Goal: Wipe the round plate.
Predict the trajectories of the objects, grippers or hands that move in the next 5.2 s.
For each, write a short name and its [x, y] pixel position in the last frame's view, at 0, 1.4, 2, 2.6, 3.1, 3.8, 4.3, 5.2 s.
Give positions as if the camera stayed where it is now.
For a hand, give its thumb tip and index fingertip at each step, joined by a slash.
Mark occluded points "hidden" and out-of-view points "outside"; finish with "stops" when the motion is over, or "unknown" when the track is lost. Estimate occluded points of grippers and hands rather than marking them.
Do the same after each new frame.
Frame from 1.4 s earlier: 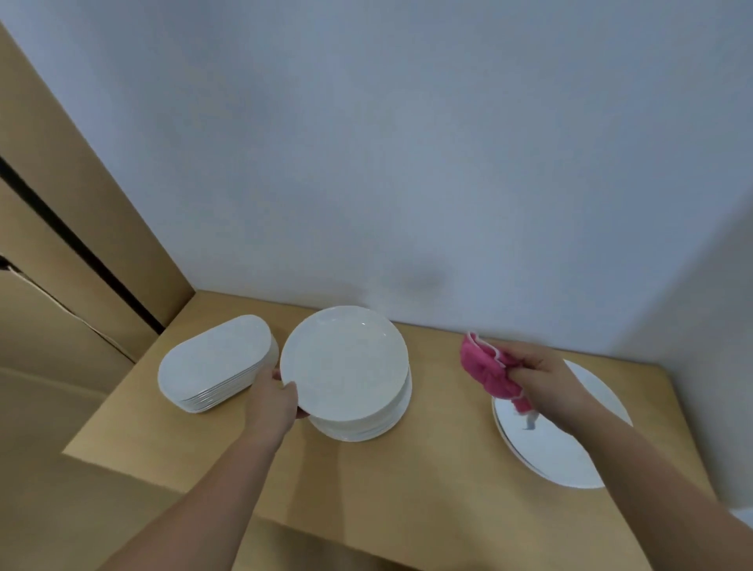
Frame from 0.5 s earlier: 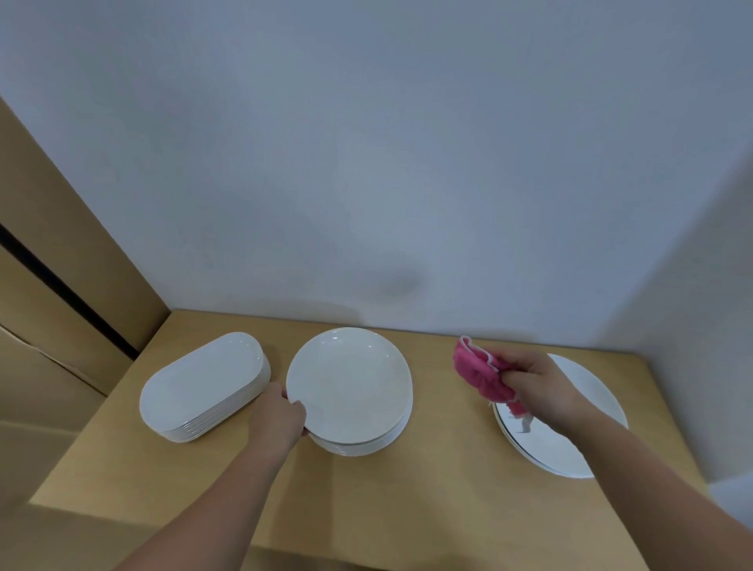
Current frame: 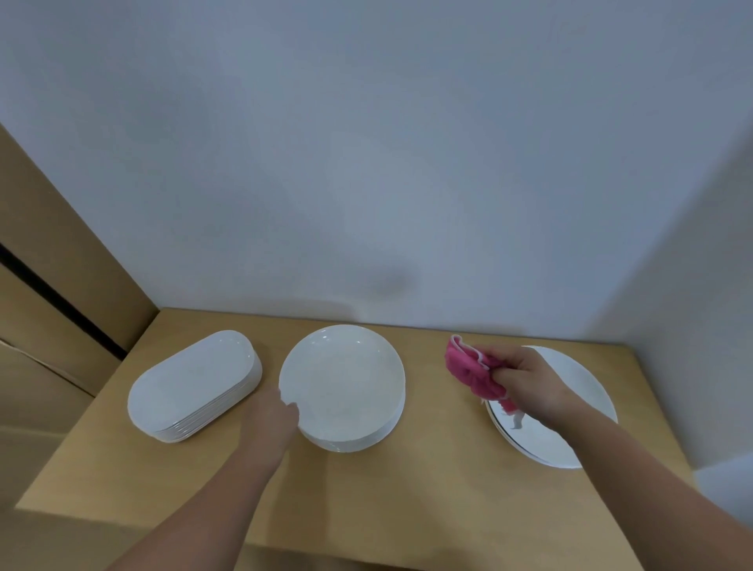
pink rag with white trim: [474, 369] [558, 383] [520, 366] [523, 428] [574, 433] [544, 376] [564, 455] [634, 453]
round white plate: [552, 406] [557, 397] [560, 393] [557, 398] [555, 400] [555, 400] [555, 403] [560, 408]
left hand: [288, 407]/[291, 412] [492, 399]/[499, 385] [496, 404]/[512, 382] [488, 392]/[507, 378] [488, 389]/[508, 373] [490, 389]/[508, 372] [491, 391]/[512, 374] [488, 388]/[488, 379]
right hand: [495, 378]/[457, 363] [576, 394]/[551, 373] [514, 396]/[509, 351] [550, 454]/[506, 421] [589, 454]/[561, 418] [553, 405]/[537, 365] [601, 474]/[556, 465] [631, 447]/[615, 437]

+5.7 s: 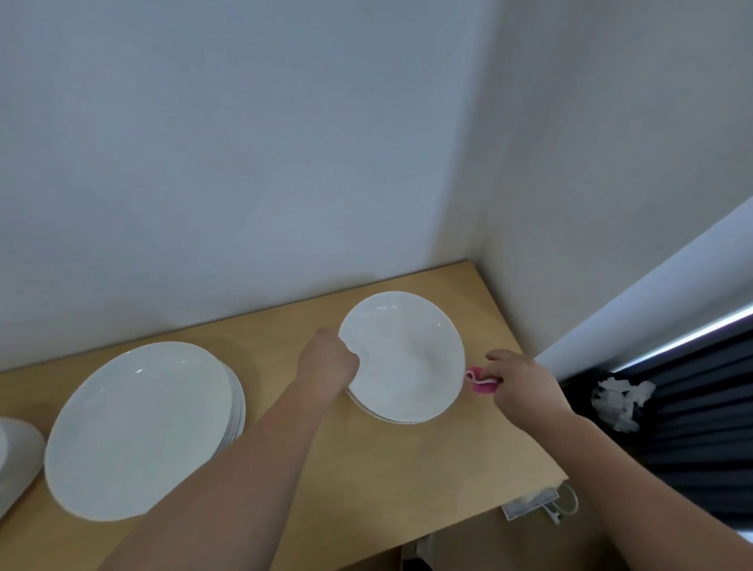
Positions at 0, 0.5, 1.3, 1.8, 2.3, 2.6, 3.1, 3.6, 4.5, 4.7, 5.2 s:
pink rag with white trim: [482, 379] [449, 326] [274, 353] [272, 359] [260, 376] [275, 384] [391, 380] [416, 353] [404, 329] [377, 320] [371, 386]
round white plate: [401, 357] [347, 324] [111, 426] [124, 429] [130, 431] stops
left hand: [339, 358]/[334, 347] [273, 346]/[288, 330] [15, 492]/[29, 469] [33, 478]/[28, 460] [36, 493]/[57, 487] [57, 461]/[40, 443] [239, 385]/[249, 364] [320, 371]/[326, 357] [337, 383]/[362, 359] [346, 383]/[363, 359] [341, 373]/[360, 348]
right hand: [478, 377]/[472, 381] [473, 333]/[439, 322] [311, 356]/[260, 344] [310, 368]/[258, 351] [302, 384]/[241, 371] [313, 393]/[259, 378] [427, 389]/[382, 373] [431, 358]/[401, 350] [405, 356]/[396, 315] [373, 348]/[372, 301] [378, 401]/[351, 379]

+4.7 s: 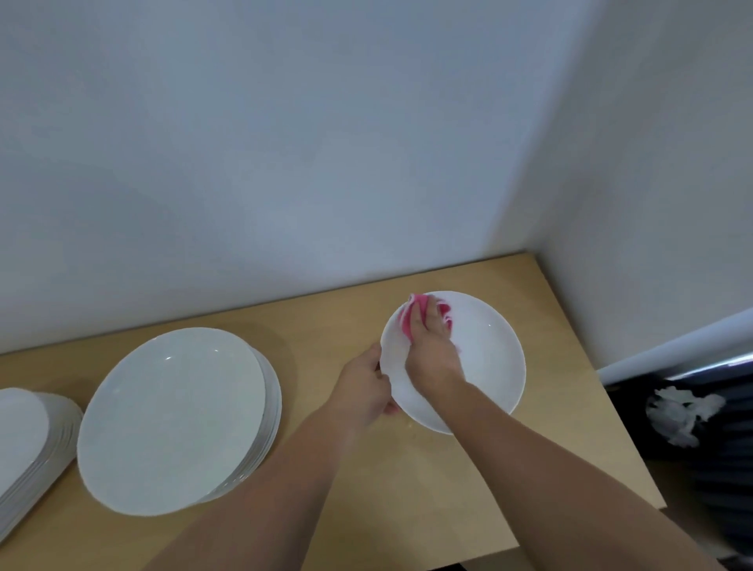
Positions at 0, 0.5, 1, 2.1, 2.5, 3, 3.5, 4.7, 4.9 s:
pink rag with white trim: [424, 316] [416, 390] [484, 370] [460, 367] [471, 331] [435, 374] [543, 374] [390, 246] [348, 303]
round white plate: [453, 361] [453, 363] [452, 365] [454, 367] [454, 364] [455, 363] [459, 365] [261, 337] [199, 356]
left hand: [390, 385]/[409, 359] [384, 374]/[405, 347] [388, 370]/[411, 340] [400, 360]/[413, 344] [385, 373]/[407, 344] [384, 354]/[403, 344] [397, 355]/[407, 342] [151, 354]/[173, 334] [79, 395]/[106, 365]
right hand: [418, 346]/[418, 294] [423, 407]/[394, 380] [496, 388]/[469, 354] [435, 394]/[432, 351] [441, 340]/[455, 308] [414, 400]/[396, 371] [526, 389]/[516, 385] [403, 266]/[387, 273] [350, 316]/[337, 280]

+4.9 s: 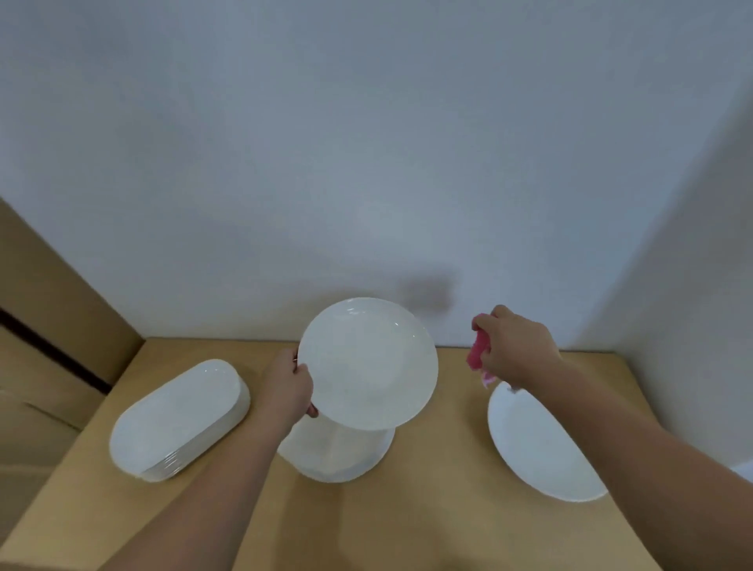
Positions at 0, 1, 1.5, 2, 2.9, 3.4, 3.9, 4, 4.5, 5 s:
pink rag with white trim: [480, 350] [412, 435] [412, 444] [518, 451] [541, 402] [516, 433] [561, 479] [569, 475] [562, 408] [517, 418]
round white plate: [367, 363] [331, 398] [331, 404] [327, 409] stops
left hand: [296, 367]/[309, 353] [267, 410]/[281, 407] [269, 412]/[269, 404] [426, 384]/[433, 373] [507, 432]/[519, 429] [495, 414]/[509, 419] [492, 420]/[511, 406] [493, 420]/[513, 407] [488, 418]/[504, 404] [497, 401]/[512, 412]
right hand: [481, 359]/[473, 332] [410, 438]/[402, 424] [410, 450]/[400, 422] [532, 463]/[512, 438] [546, 418]/[541, 391] [509, 441]/[495, 418] [570, 484]/[552, 479] [577, 480]/[566, 478] [565, 422]/[560, 402] [505, 436]/[499, 419]

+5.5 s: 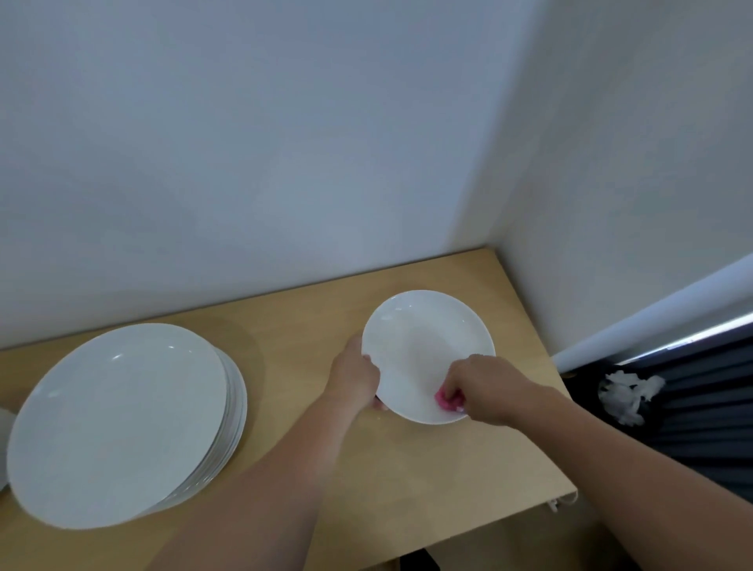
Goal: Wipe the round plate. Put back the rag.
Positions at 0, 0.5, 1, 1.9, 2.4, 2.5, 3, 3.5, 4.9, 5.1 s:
pink rag with white trim: [449, 399] [479, 349] [313, 388] [236, 436] [243, 435] [247, 432] [245, 436] [196, 425] hidden hidden
round white plate: [428, 357] [360, 324] [164, 359] [113, 416] [121, 418] [124, 416] [124, 419] [114, 420] stops
left hand: [370, 365]/[384, 346] [276, 339]/[292, 323] [50, 399]/[77, 357] [7, 455]/[23, 446] [17, 465]/[22, 447] [18, 466]/[21, 446] [23, 473]/[19, 448] [154, 429]/[151, 363] unknown
right hand: [462, 396]/[444, 402] [469, 339]/[453, 312] [299, 379]/[241, 359] [196, 435]/[175, 404] [209, 428]/[190, 410] [212, 425]/[196, 407] [208, 431]/[194, 415] [164, 400]/[159, 392] unknown

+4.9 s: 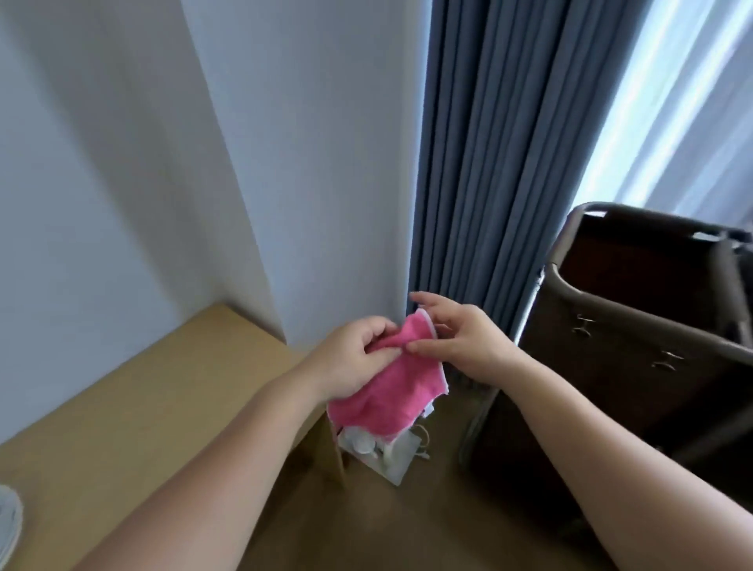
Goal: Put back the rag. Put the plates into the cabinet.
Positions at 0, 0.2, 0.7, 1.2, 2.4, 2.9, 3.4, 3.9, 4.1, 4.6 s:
pink rag with white trim: [391, 383] [478, 342] [620, 272] outside outside hidden hidden hidden hidden hidden
left hand: [404, 342]/[411, 340] [476, 330]/[477, 315] [557, 257]/[554, 256] outside outside [440, 347]/[433, 340] outside outside outside outside
right hand: [402, 345]/[398, 330] [488, 298]/[485, 291] [679, 217]/[720, 244] outside outside [474, 250]/[453, 241] [42, 439]/[25, 430] outside outside outside

